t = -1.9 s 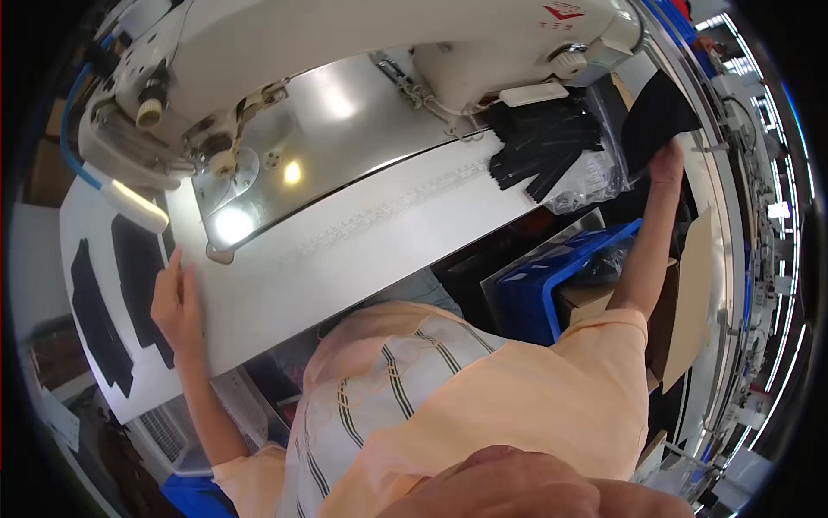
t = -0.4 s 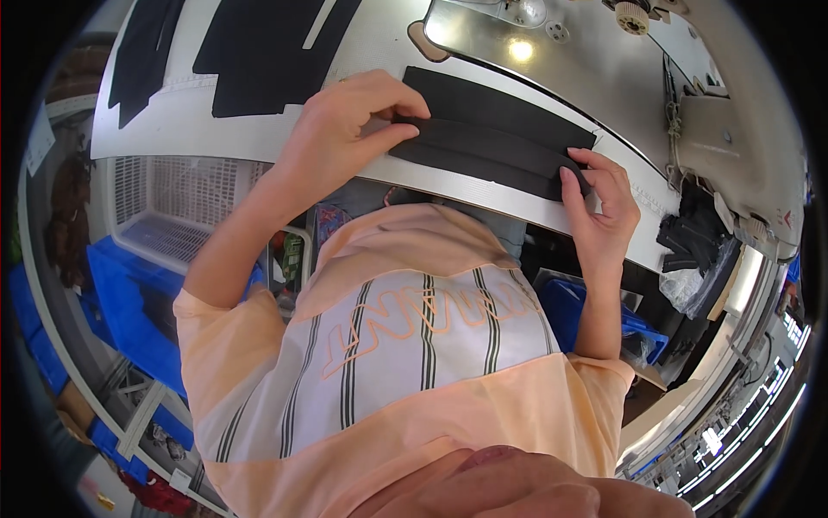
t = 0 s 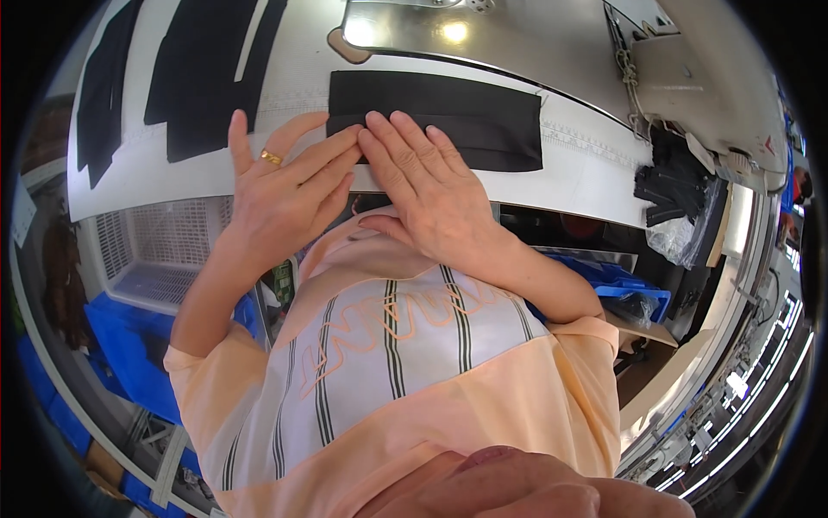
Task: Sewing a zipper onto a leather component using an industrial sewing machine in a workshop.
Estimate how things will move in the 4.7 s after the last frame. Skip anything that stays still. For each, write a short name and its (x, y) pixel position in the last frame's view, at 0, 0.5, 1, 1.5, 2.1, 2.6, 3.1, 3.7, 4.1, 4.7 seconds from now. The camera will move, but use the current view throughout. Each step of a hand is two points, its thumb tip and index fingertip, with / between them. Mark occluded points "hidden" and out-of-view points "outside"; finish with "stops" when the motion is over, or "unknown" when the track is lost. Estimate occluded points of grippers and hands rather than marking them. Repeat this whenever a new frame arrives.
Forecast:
black rectangular fabric strip: (437, 119) (435, 137) (414, 119) (432, 112) (433, 112) (457, 121) (469, 119) (469, 120) (469, 123) (472, 86)
black zipper: hidden hidden hidden (594, 222) (679, 202) (414, 120) (428, 105) (428, 107) (429, 107) (428, 83)
left hand: (344, 172)/(355, 150) (358, 150)/(348, 111) (370, 91)/(391, 44) (396, 84)/(407, 40) (397, 83)/(407, 41) (395, 79)/(416, 49) (397, 84)/(416, 48) (396, 84)/(421, 33) (399, 74)/(420, 36) (404, 41)/(416, 28)
right hand: (382, 223)/(375, 136) (492, 225)/(487, 214) (690, 196)/(693, 186) (651, 161)/(657, 146) (706, 197)/(709, 185) (450, 88)/(441, 70) (464, 66)/(448, 48) (464, 68)/(446, 50) (466, 66)/(448, 46) (411, 206)/(404, 175)

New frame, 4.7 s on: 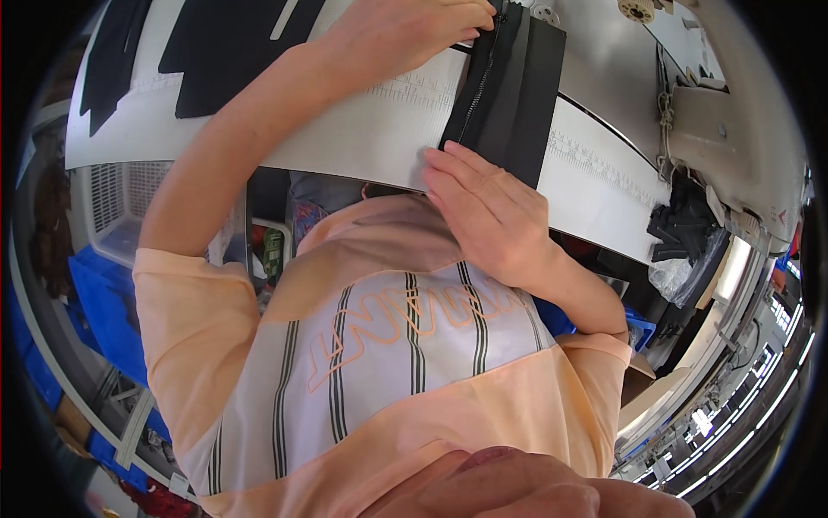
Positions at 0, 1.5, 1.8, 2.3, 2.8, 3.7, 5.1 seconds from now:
black rectangular fabric strip: (523, 97) (509, 131) (509, 129) (507, 130) hidden hidden (517, 132)
black zipper: (479, 84) (474, 109) (475, 109) (473, 107) hidden hidden (491, 116)
black leather panel with slot: (233, 39) (233, 39) (233, 39) (233, 39) (233, 39) (233, 39) outside
left hand: (458, 34)/(473, 23) (458, 104)/(489, 27) (456, 109)/(490, 23) (456, 5)/outside (479, 5)/outside outside (229, 70)/(248, 20)
right hand: (437, 207)/(438, 175) (492, 84)/(501, 50) stops

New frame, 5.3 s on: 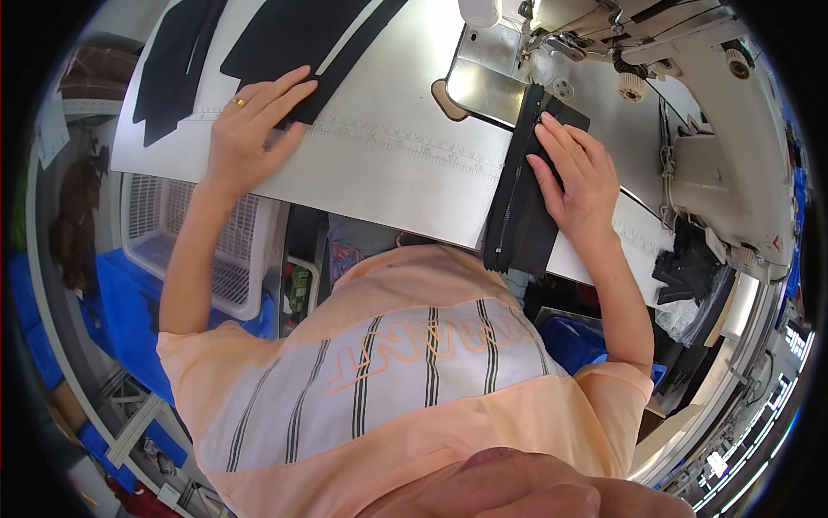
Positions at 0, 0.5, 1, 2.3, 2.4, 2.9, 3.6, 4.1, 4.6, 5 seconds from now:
black rectangular fabric strip: (536, 194) (587, 223) (584, 225) (534, 215) (533, 221) stops
black zipper: (515, 179) (574, 207) (571, 206) (501, 168) stops
black leather panel with slot: (304, 39) (382, 138) (436, 176) (454, 156) (448, 155) (445, 164) stops
left hand: (286, 116)/(308, 81) (351, 247)/(374, 211) (395, 258)/(418, 236) (438, 275)/(459, 230) (436, 271)/(460, 231) (420, 255)/(460, 238) (416, 255)/(463, 238) (414, 256)/(462, 237) (418, 254)/(465, 237) (422, 256)/(465, 236)
right hand: (534, 157)/(541, 128) (595, 192)/(606, 169) (594, 187)/(606, 166) (535, 145)/(527, 119) (534, 148)/(530, 121) (547, 148)/(531, 112) (541, 149)/(527, 122) (541, 148)/(527, 121) (540, 147)/(528, 121) (536, 153)/(533, 128)

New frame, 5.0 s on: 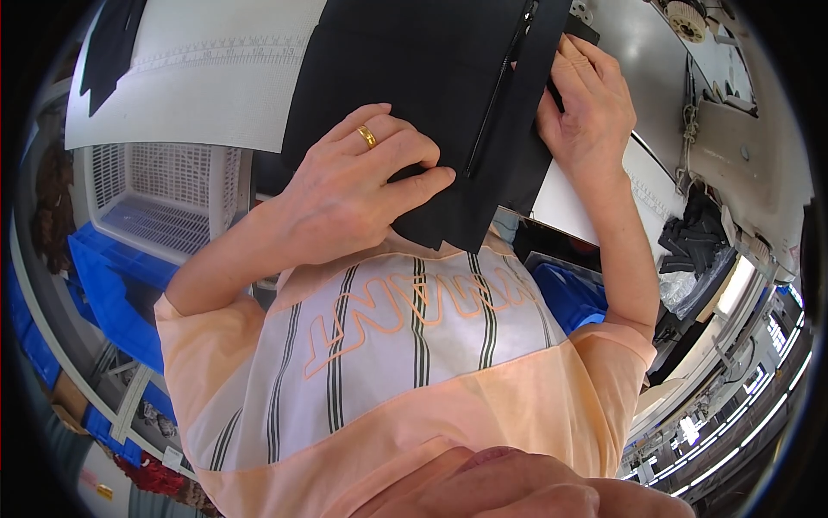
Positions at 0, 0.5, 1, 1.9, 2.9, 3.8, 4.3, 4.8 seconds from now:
black rectangular fabric strip: (525, 162) (525, 164) (522, 167) (525, 162) (526, 155) (567, 85) stops
black zipper: (492, 97) (496, 87) (491, 93) (492, 101) (491, 90) (507, 60) stops
black leather panel with slot: (420, 84) (427, 83) (429, 88) (424, 101) (431, 79) (441, 54) stops
left hand: (393, 198)/(447, 176) (446, 145)/(481, 90) (502, 31)/(517, 5) (507, 29)/(518, 5) (506, 37)/outside (504, 21)/outside (514, 25)/outside (514, 26)/outside
right hand: (540, 83)/(539, 54) (537, 86)/(539, 50) (534, 86)/(533, 47) (547, 82)/(538, 39) (529, 85)/(537, 39) (807, 271)/(805, 263) (795, 277)/(793, 265) (793, 280)/(792, 267)

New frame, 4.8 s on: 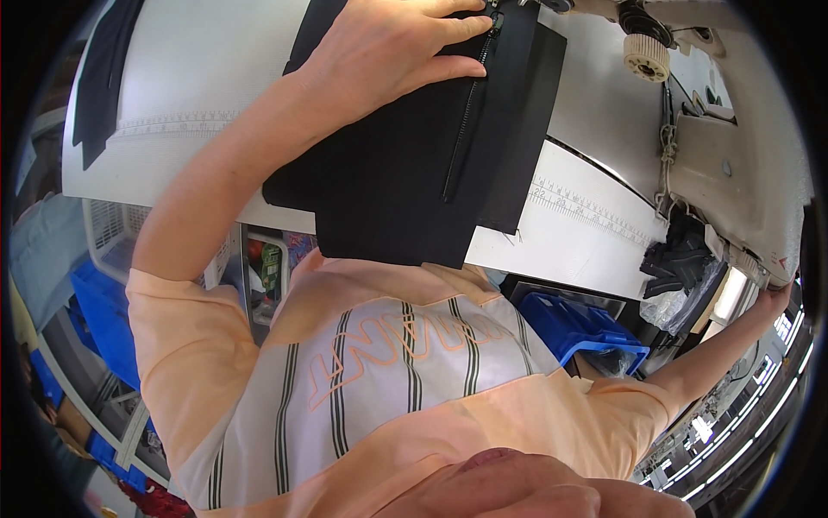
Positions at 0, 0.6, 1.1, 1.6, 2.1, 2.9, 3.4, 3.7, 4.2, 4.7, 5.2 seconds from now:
black rectangular fabric strip: (530, 136) (530, 136) (530, 136) (530, 136) (526, 151) (522, 154) (524, 155) (525, 150) (524, 147) (524, 137) (524, 145)
black zipper: (467, 114) (467, 114) (467, 114) (467, 114) (474, 111) (472, 110) (476, 102) (479, 94) stops
black leather panel with slot: (401, 119) (401, 119) (401, 119) (401, 119) (407, 117) (408, 114) (411, 108) (412, 101) (408, 101) (406, 102) (401, 103)
left hand: (472, 72)/(481, 24) (473, 72)/(481, 25) (473, 70)/(479, 21) (474, 71)/(479, 25) (473, 70)/(480, 27) (462, 85)/(484, 40) (468, 77)/(482, 30) (469, 69)/(481, 24) (470, 63)/(482, 25) (470, 65)/(480, 28) (459, 104)/(483, 52)
right hand: (789, 276)/(788, 263) (789, 277)/(787, 263) (785, 277)/(782, 261) (620, 132)/(646, 79) (487, 51)/(490, 3) (503, 60)/(504, 25) (507, 52)/(510, 14) (512, 45)/(521, 16) (510, 33)/(519, 8) (543, 53)/(543, 8) (520, 128)/(520, 86)

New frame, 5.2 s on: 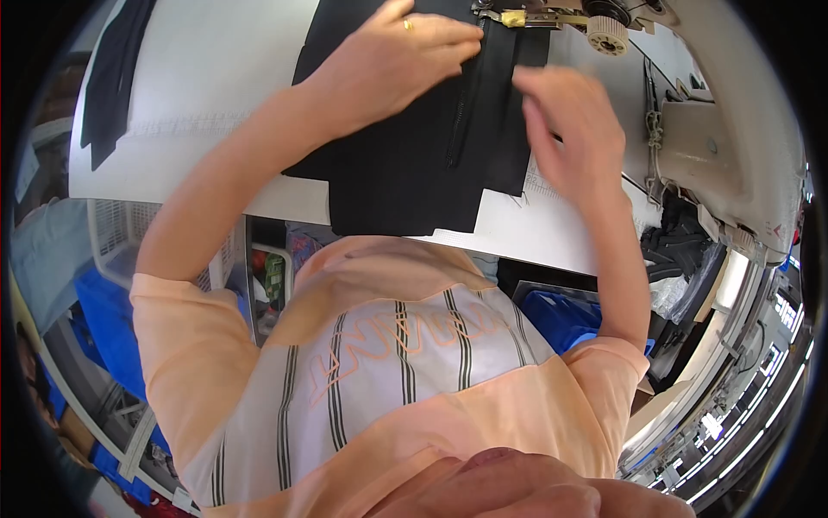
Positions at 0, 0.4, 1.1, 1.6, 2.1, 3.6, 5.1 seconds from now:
black rectangular fabric strip: (514, 136) (514, 136) (519, 96) (522, 101) (526, 102) (525, 89) (533, 63)
black zipper: (466, 91) (466, 91) (456, 135) (460, 133) (468, 92) (469, 79) (475, 51)
black leather panel with slot: (399, 104) (391, 99) (383, 78) (388, 76) (390, 91) (393, 86) (409, 73)
left hand: (452, 102)/(472, 54) (422, 227)/(440, 157) (438, 109)/(416, 88) (430, 112)/(406, 87) (402, 184)/(429, 163) (422, 225)/(437, 155) (455, 86)/(460, 34)
right hand: (509, 121)/(506, 81) (468, 211)/(477, 194) (465, 167)/(459, 154) (466, 177)/(461, 165) (438, 222)/(452, 196) (467, 198)/(450, 161) (474, 153)/(459, 115)

